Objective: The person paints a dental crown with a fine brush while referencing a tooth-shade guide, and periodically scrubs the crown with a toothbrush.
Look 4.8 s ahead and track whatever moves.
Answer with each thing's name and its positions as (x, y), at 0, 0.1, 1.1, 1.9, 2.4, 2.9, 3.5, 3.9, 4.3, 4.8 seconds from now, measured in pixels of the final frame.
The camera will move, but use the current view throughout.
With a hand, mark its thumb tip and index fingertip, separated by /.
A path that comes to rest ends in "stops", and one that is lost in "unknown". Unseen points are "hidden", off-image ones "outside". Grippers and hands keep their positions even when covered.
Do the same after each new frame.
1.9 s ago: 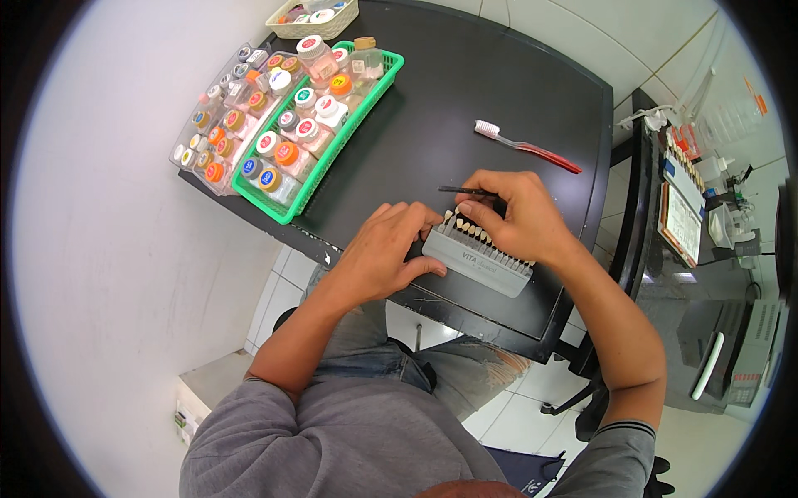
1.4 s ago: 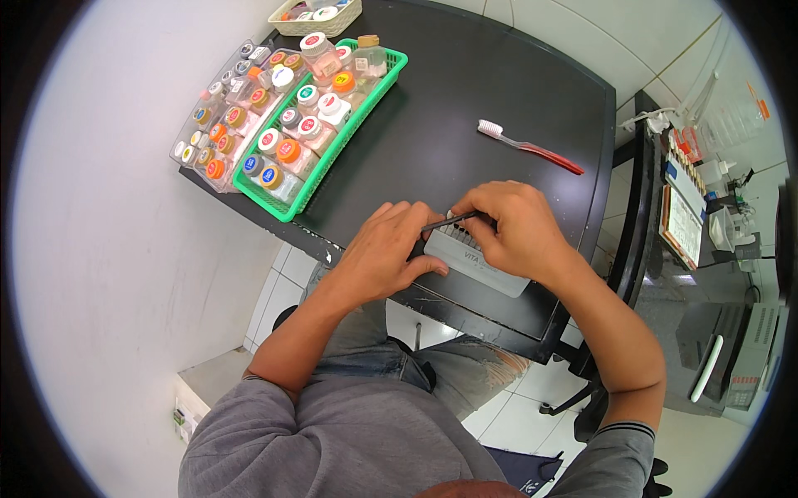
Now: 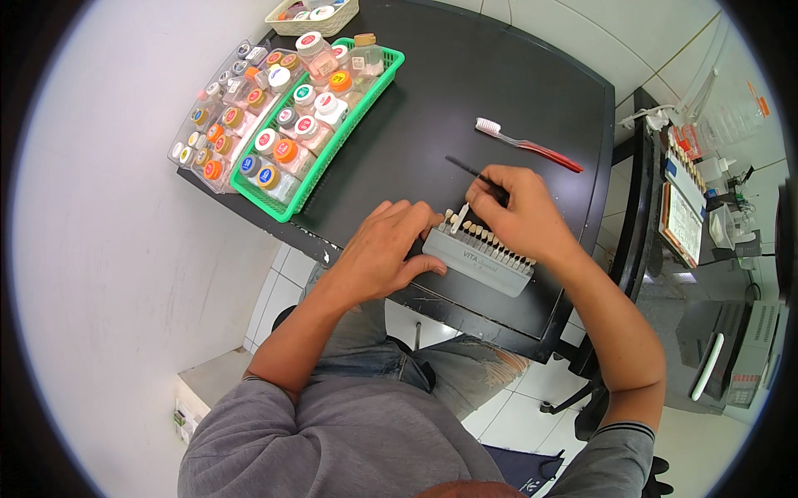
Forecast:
red-handled toothbrush: (529, 144) (529, 144) (529, 144) (529, 144) (526, 144) (487, 195) (499, 178) (489, 205) (508, 184) (499, 197)
fine black paintbrush: (483, 178) (497, 162) (504, 171) (501, 175) (546, 138) (506, 178) (512, 166) (500, 190) (520, 172) (515, 180)
single shade tab with tooth crown: (460, 218) (467, 198) (474, 187) stops
left hand: (445, 272)/(436, 224) (445, 273)/(436, 224) (444, 270)/(432, 218) (440, 260)/(434, 209) (438, 255)/(433, 207) (437, 256)/(433, 211) (437, 255)/(434, 213) (438, 257)/(433, 215) stops
right hand: (475, 195)/(482, 201) (484, 176)/(489, 183) (494, 176)/(497, 172) (497, 181)/(493, 170) (538, 150)/(544, 136) (514, 179)/(505, 177) (530, 169)/(521, 168) (529, 185)/(520, 182) (537, 175)/(532, 172) (532, 179)/(529, 177)

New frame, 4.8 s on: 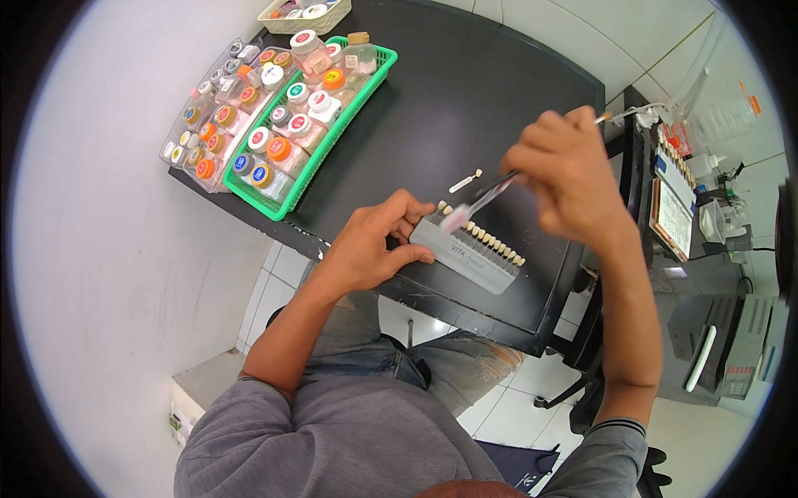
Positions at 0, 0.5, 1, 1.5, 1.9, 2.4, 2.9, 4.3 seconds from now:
gray VITA tooth-shade guide: (465, 254) (466, 254) (465, 253) (461, 225) (460, 225) (461, 228) (461, 231) (474, 261)
red-handled toothbrush: (494, 193) (510, 174) (491, 199) (504, 192) (493, 197) (491, 206) (500, 178) (519, 152)
fine black paintbrush: (509, 177) (518, 164) (502, 186) (536, 196) (524, 204) (524, 210) (535, 187) (523, 155)
left hand: (433, 253)/(425, 217) (433, 254)/(427, 215) (433, 254)/(425, 215) (434, 238)/(415, 206) (433, 239)/(414, 207) (433, 242)/(417, 203) (432, 243)/(417, 204) (488, 154)/(495, 145)
right hand: (525, 176)/(522, 174) (534, 171)/(527, 169) (530, 176)/(519, 175) (539, 204)/(531, 191) (526, 211)/(519, 200) (527, 214)/(517, 203) (532, 190)/(527, 180) (524, 162)/(523, 153)

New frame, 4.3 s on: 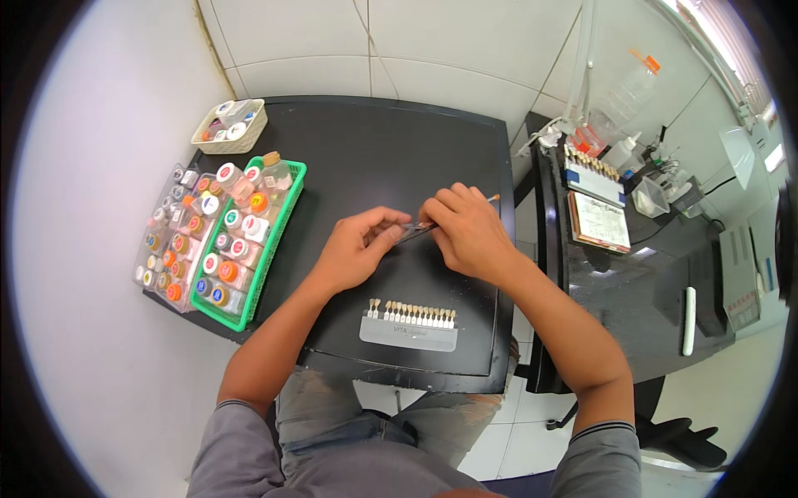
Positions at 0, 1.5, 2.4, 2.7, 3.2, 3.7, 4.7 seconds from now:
fine black paintbrush: (431, 225) (488, 245) (492, 245) (497, 239) (489, 244) (497, 220) (495, 229)
left hand: (401, 234)/(407, 223) (411, 266)/(413, 269) (411, 268)/(414, 270) (411, 269)/(415, 271) (410, 269)/(413, 272) (406, 267)/(412, 260) (406, 271)/(417, 262)
right hand: (435, 231)/(430, 224) (461, 248)/(459, 240) (465, 242)/(464, 237) (464, 243)/(463, 238) (462, 245)/(461, 240) (472, 224)/(471, 232) (471, 236)/(466, 244)

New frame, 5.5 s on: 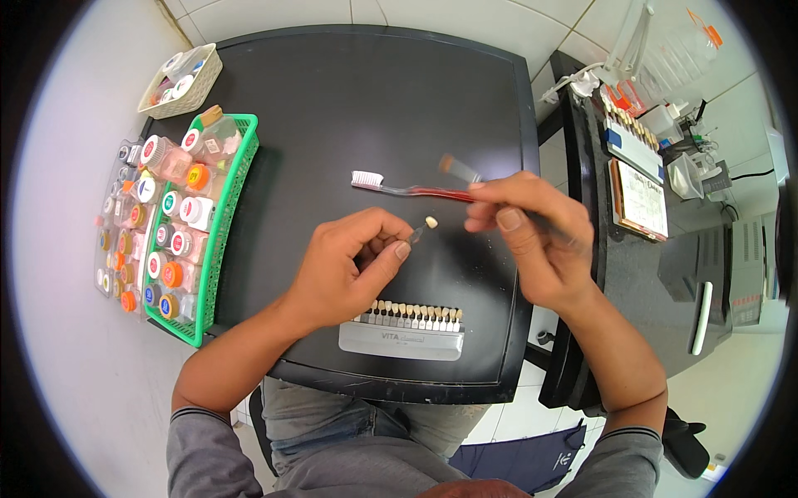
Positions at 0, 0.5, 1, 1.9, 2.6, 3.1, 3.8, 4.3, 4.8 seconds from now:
fine black paintbrush: (511, 204) (483, 235) (486, 222) (512, 244) (515, 235) (528, 230) (527, 236) (513, 236) (528, 229)
single shade tab with tooth crown: (421, 230) (436, 249) (430, 240) (416, 236) stops
right hand: (489, 217)/(480, 202) (447, 259)/(460, 235) (452, 238)/(450, 214) (461, 238)/(463, 226) (459, 234)/(463, 225) (463, 230)/(465, 220) (465, 233)/(468, 224) stops

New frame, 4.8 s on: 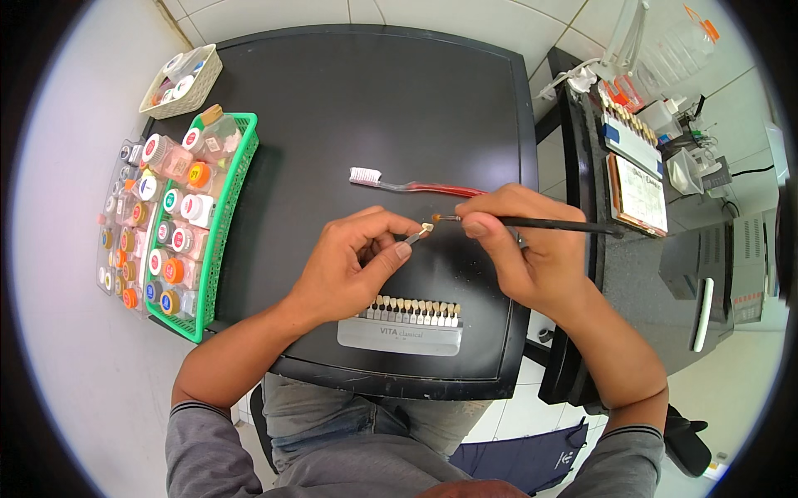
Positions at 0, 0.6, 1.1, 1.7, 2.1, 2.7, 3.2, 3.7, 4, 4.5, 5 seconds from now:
fine black paintbrush: (525, 223) (496, 247) (509, 224) (516, 229) (520, 231) (531, 225) (512, 223) (527, 223) (512, 229) (528, 218) (472, 263)
single shade tab with tooth crown: (418, 234) (421, 232) (417, 233) (419, 237) (420, 236) (421, 236) (418, 237) (420, 236) (418, 238) (420, 235) (410, 194)
left hand: (408, 251)/(417, 236) (408, 252)/(418, 236) (409, 252)/(417, 238) (407, 253)/(419, 237) (407, 252)/(418, 237) (407, 252)/(419, 240) (409, 252)/(419, 239) (409, 252)/(419, 239) (408, 253)/(419, 239) (407, 252)/(418, 236) (399, 216)/(392, 202)
right hand: (461, 227)/(465, 220) (441, 248)/(446, 237) (454, 234)/(458, 232) (461, 223)/(462, 220) (462, 225)/(463, 222) (465, 221)/(468, 220) (458, 230)/(459, 226) (461, 224)/(464, 221) (455, 233)/(459, 229) (461, 224)/(462, 220) (426, 276)/(426, 282)

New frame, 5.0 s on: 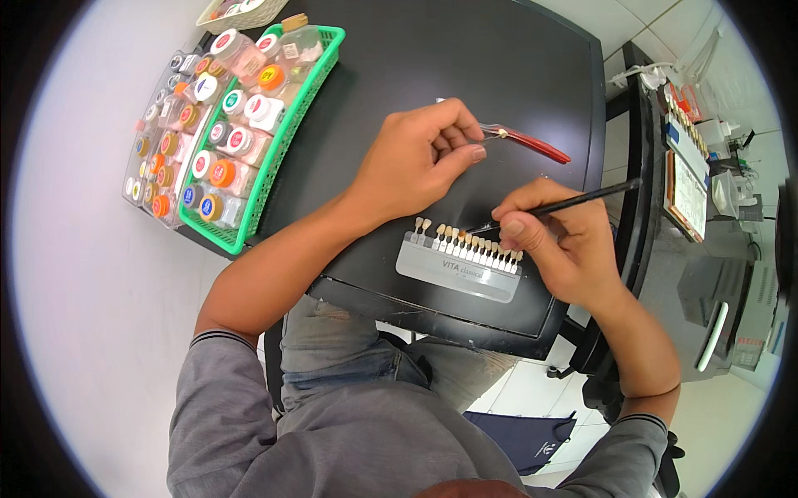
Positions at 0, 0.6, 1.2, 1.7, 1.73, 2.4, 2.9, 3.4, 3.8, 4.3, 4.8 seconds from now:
gray VITA tooth-shade guide: (459, 266) (459, 266) (459, 266) (459, 266) (459, 266) (459, 266) (477, 270) (480, 272) stops
fine black paintbrush: (551, 208) (507, 239) (564, 193) (561, 177) (563, 176) (549, 171) (530, 182) (508, 204) (496, 210) (513, 193) (507, 199)
single shade tab with tooth crown: (494, 134) (504, 134) (492, 120) (504, 172) (500, 172) (481, 174) (472, 206) (471, 221) stops
left hand: (480, 153)/(474, 138) (492, 142)/(485, 132) (475, 132)/(468, 120) (478, 172)/(476, 166) (479, 173)/(476, 167) (419, 266)/(407, 204) (436, 272)/(427, 219) (439, 280)/(435, 222) stops
right hand: (507, 212)/(502, 219) (456, 240)/(462, 236) (528, 179)/(520, 184) (528, 158)/(511, 161) (525, 163)/(510, 163) (504, 182)/(494, 169) (496, 197)/(487, 189) (496, 213)/(480, 203) (491, 216)/(473, 206) (480, 207)/(479, 197) (476, 212)/(476, 201)

